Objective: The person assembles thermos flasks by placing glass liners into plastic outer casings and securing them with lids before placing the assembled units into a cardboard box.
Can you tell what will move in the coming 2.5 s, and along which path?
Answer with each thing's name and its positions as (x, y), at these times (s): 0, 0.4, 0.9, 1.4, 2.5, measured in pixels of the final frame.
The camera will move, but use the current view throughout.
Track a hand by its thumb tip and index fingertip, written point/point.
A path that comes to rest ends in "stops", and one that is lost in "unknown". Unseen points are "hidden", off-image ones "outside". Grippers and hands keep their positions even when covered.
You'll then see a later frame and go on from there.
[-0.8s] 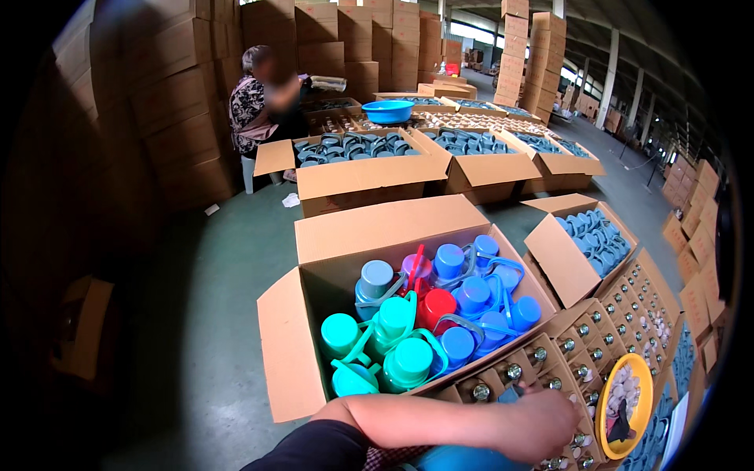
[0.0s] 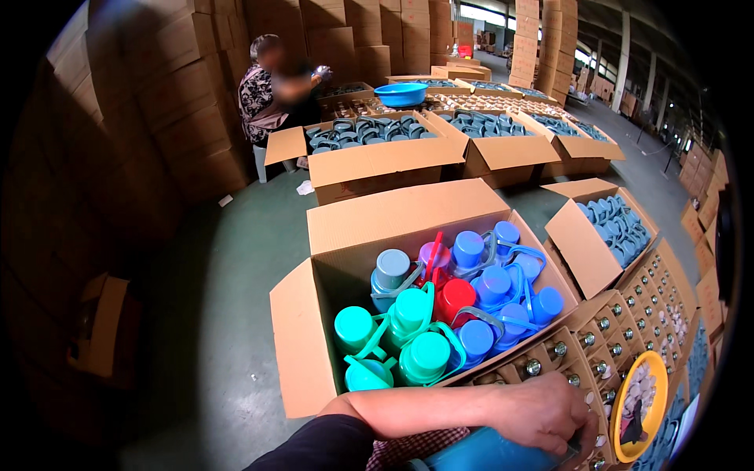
teal-blue thermos flask with grey-blue cap: (501, 453) outside (473, 469) (435, 377) (350, 281)
left hand: (557, 455)/(554, 437) (505, 433)/(515, 433) (423, 458)/(432, 452) (421, 394)/(432, 387) (407, 265)/(402, 254)
right hand: (600, 418)/(579, 414) (609, 461)/(589, 463) outside outside (435, 463)/(436, 458)

